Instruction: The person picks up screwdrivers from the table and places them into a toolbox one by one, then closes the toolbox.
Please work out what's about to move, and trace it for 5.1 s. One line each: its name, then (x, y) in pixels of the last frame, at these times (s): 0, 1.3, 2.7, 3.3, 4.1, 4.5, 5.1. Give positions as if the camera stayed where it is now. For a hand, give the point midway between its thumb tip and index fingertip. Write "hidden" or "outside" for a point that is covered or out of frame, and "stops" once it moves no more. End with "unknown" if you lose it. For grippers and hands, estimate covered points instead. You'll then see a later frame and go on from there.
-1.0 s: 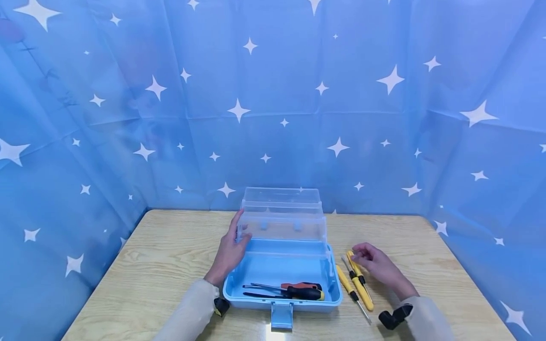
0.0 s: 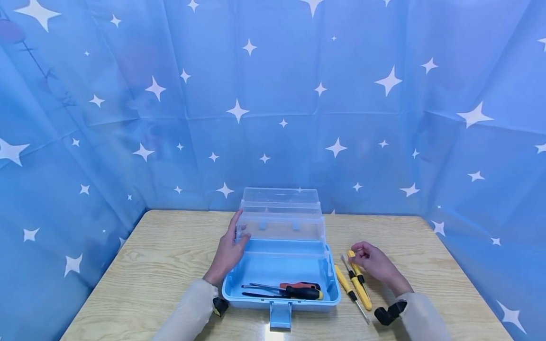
small yellow screwdriver: (359, 272) (363, 268) (362, 257) (361, 254) (358, 247) (355, 241) (351, 232)
right hand: (358, 256) (362, 250) (364, 247) (363, 245) (362, 239) (360, 234) (357, 227)

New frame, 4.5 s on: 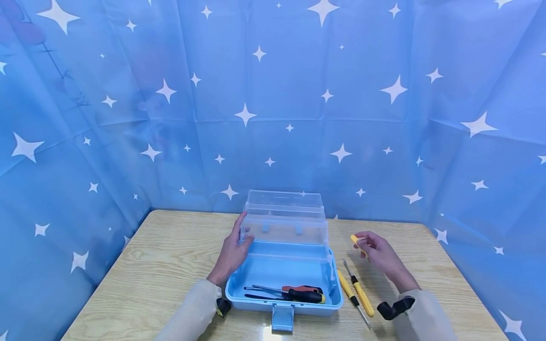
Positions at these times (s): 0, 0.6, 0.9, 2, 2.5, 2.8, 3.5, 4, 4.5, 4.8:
small yellow screwdriver: (358, 245) (354, 236) (352, 233) (339, 218) (333, 213) (327, 211) (309, 205) (298, 204) (290, 205) (287, 207)
right hand: (364, 239) (360, 232) (358, 229) (345, 216) (339, 211) (333, 209) (314, 204) (303, 203) (296, 204) (293, 206)

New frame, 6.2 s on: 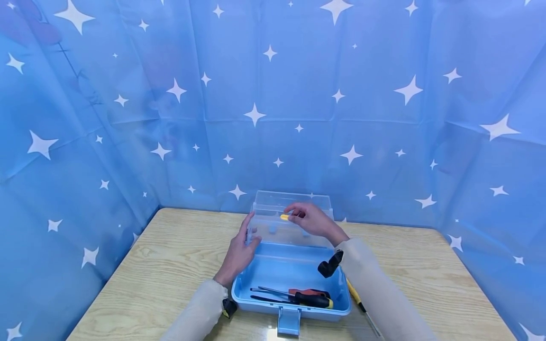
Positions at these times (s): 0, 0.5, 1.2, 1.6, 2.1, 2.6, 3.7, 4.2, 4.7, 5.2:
small yellow screwdriver: (288, 218) (288, 219) (287, 219) (288, 220) (288, 220) (300, 220) stops
right hand: (292, 217) (292, 219) (292, 219) (293, 219) (294, 218) (299, 214) (330, 216) (346, 225) (356, 237) (365, 253)

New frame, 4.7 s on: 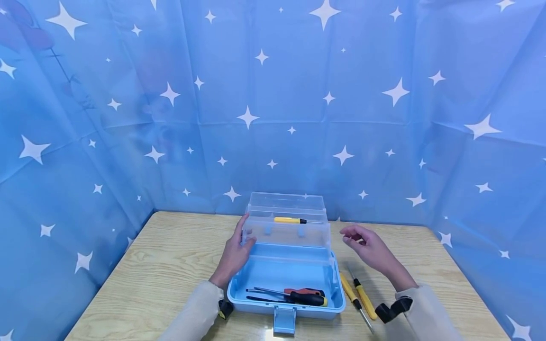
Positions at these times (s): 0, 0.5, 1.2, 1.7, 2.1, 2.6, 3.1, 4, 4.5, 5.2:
right hand: (349, 236) (358, 251) (364, 265) (365, 275) stops

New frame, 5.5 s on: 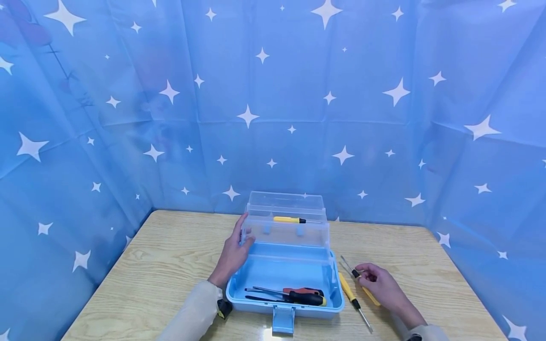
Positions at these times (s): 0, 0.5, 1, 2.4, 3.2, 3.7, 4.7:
small yellow screwdriver: (365, 288) (367, 285) (363, 274) (363, 264) (358, 251) (356, 244) (352, 232)
right hand: (365, 276) (367, 271) (367, 270) (366, 262) (363, 250) (360, 242) (357, 230)

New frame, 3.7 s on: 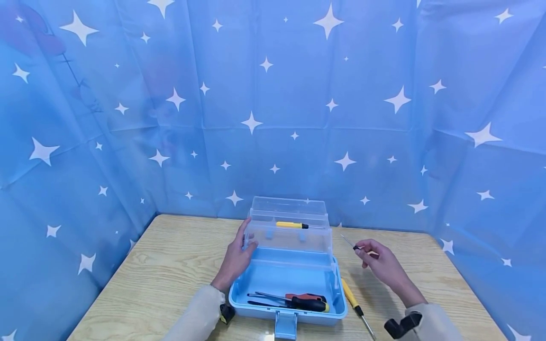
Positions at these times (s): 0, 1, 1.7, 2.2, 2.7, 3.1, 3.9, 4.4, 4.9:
small yellow screwdriver: (358, 249) (354, 237) (351, 231) (341, 226) (333, 220) (326, 217) (313, 212) (306, 211) (304, 212)
right hand: (362, 248) (359, 236) (356, 229) (346, 225) (338, 221) (332, 219) (318, 215) (311, 214) (308, 215)

